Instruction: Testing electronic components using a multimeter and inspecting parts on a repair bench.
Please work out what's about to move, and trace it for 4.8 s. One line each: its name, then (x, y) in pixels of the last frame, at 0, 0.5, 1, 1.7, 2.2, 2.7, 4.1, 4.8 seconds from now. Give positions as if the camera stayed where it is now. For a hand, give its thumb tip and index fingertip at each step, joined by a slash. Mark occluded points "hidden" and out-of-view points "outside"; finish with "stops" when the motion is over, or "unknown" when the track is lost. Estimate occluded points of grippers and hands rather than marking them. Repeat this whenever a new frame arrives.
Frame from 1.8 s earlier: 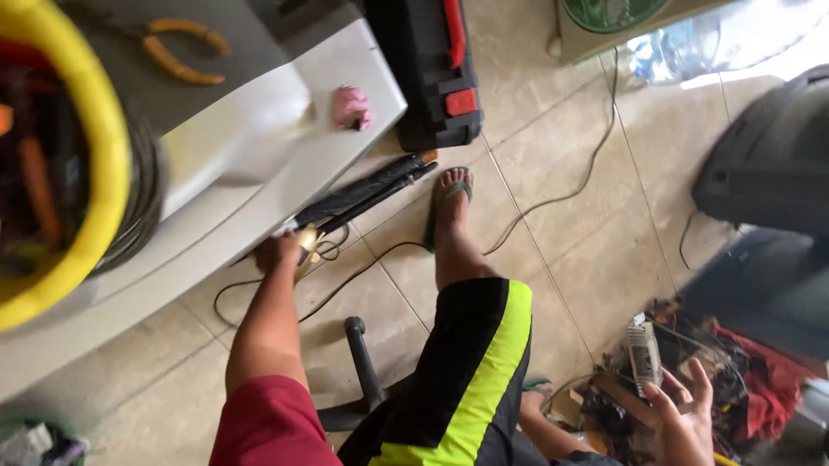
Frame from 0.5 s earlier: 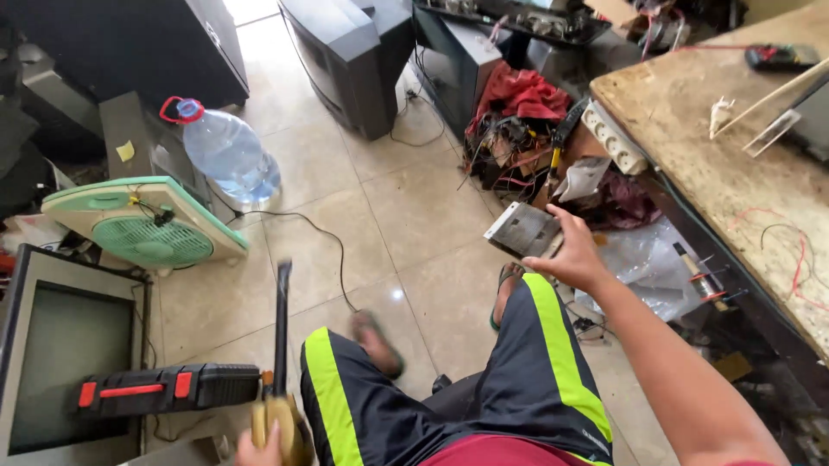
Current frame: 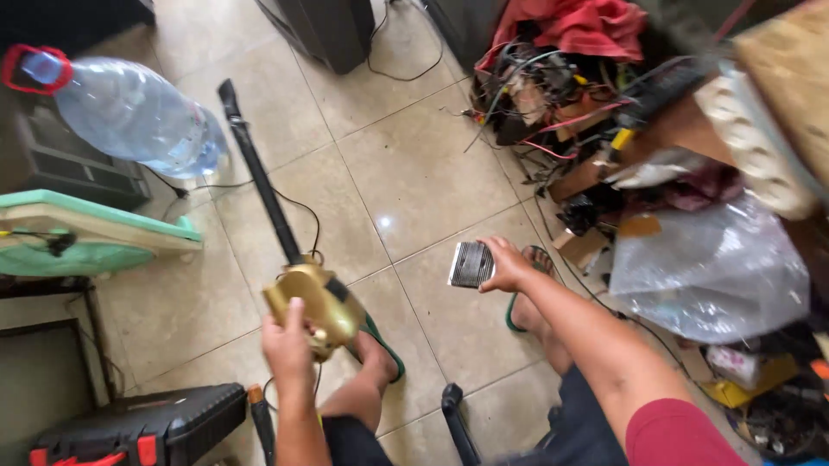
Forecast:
gold electric blower with black nozzle: (313, 298) (364, 263) (385, 254) (473, 337) (475, 343) (445, 319) (414, 323) (451, 212)
square metal electronic component: (471, 264) (406, 216) (402, 204) stops
left hand: (295, 300)/(295, 313) (356, 270)/(361, 276) (391, 248)/(395, 255) (484, 294)/(480, 311) (473, 302)/(473, 319) (426, 297)/(429, 306) (383, 282)/(386, 288) (393, 275)/(397, 283)
right hand: (481, 291)/(478, 238) (422, 232)/(408, 204) (407, 273)/(408, 263) (486, 339)/(484, 343) (474, 345)/(475, 313) (449, 318)/(456, 289) (415, 312)/(415, 287) (471, 205)/(489, 180)

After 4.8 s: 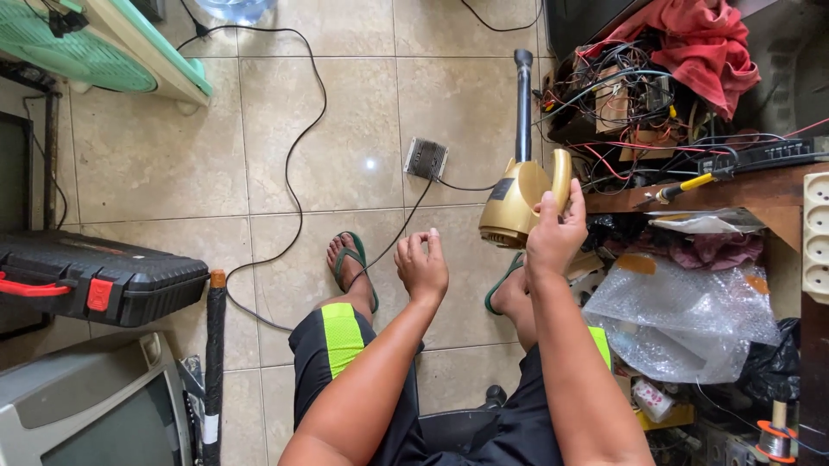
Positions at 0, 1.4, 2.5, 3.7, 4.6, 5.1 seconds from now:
gold electric blower with black nozzle: (521, 197) (480, 261) (458, 272) (460, 232) (442, 291) (436, 280)
left hand: (433, 234)/(431, 243) (454, 245)/(450, 254) (446, 242)/(444, 250) (442, 240)/(433, 240) (451, 243)/(443, 249) (449, 239)/(440, 237)
right hand: (547, 198)/(574, 182) (489, 254)/(498, 228) (464, 270)/(472, 240) (477, 228)/(496, 205) (460, 312)/(459, 264) (442, 305)/(454, 258)

